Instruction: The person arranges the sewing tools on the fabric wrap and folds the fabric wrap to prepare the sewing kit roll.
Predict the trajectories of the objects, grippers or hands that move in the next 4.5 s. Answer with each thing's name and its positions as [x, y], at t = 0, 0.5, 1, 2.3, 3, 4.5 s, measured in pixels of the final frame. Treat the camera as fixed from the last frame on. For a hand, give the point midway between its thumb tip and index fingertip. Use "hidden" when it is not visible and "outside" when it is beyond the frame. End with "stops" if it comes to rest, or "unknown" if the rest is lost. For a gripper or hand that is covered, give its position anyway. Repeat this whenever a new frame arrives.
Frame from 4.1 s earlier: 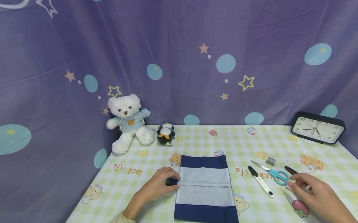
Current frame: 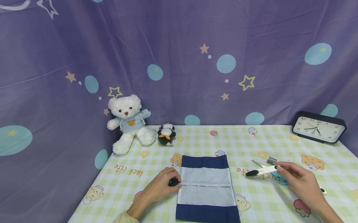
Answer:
white thread snips with black cap: [262, 171] [260, 167] [254, 167] [227, 166] [218, 167] [209, 170]
right hand: [272, 166] [269, 162] [262, 158] [232, 154] [221, 155] [209, 156]

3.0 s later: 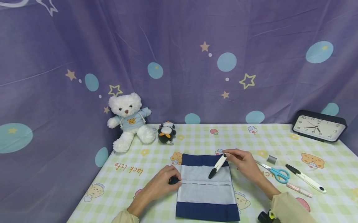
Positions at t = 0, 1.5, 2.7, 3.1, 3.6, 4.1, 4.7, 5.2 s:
white thread snips with black cap: [218, 165] [209, 168] [205, 172] [204, 174] [203, 176] [203, 178] [202, 181] [202, 182]
right hand: [221, 153] [209, 154] [205, 157] [203, 159] [201, 160] [199, 162] [198, 164] [197, 166]

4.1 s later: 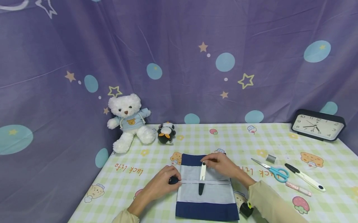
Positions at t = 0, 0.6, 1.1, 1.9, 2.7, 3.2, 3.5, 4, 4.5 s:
right hand: [199, 162] [197, 164] [196, 166] [196, 169] [197, 168] [205, 163] [216, 159] [246, 157] [275, 162]

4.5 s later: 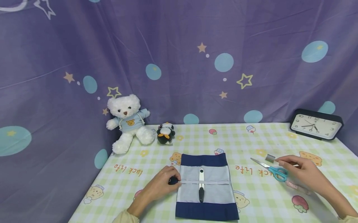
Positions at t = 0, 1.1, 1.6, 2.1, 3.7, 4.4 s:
white thread snips with black cap: [304, 176] [304, 176] [304, 176] [303, 176] [311, 167] [302, 160]
right hand: [274, 162] [312, 176] unknown

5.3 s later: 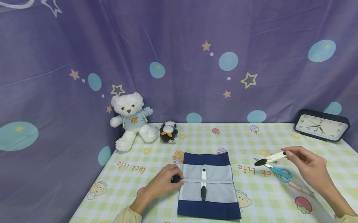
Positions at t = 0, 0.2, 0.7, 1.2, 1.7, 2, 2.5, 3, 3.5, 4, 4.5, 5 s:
white thread snips with black cap: [271, 159] [263, 159] [243, 160] [225, 160] [213, 163] [209, 165] [205, 166] [205, 166] [204, 165] [203, 166] stops
left hand: [179, 181] [180, 181] [187, 180] [190, 182] stops
right hand: [281, 152] [272, 152] [249, 152] [230, 151] [217, 152] [212, 154] [207, 153] [207, 153] [205, 153] [204, 152] [201, 152] [200, 152]

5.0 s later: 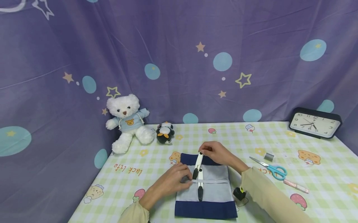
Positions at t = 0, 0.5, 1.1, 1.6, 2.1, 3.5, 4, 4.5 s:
white thread snips with black cap: [197, 166] [196, 167] [196, 170] [196, 171] [195, 172] [194, 176] stops
right hand: [196, 152] [193, 154] [193, 155] [192, 156] [191, 158] [191, 161] stops

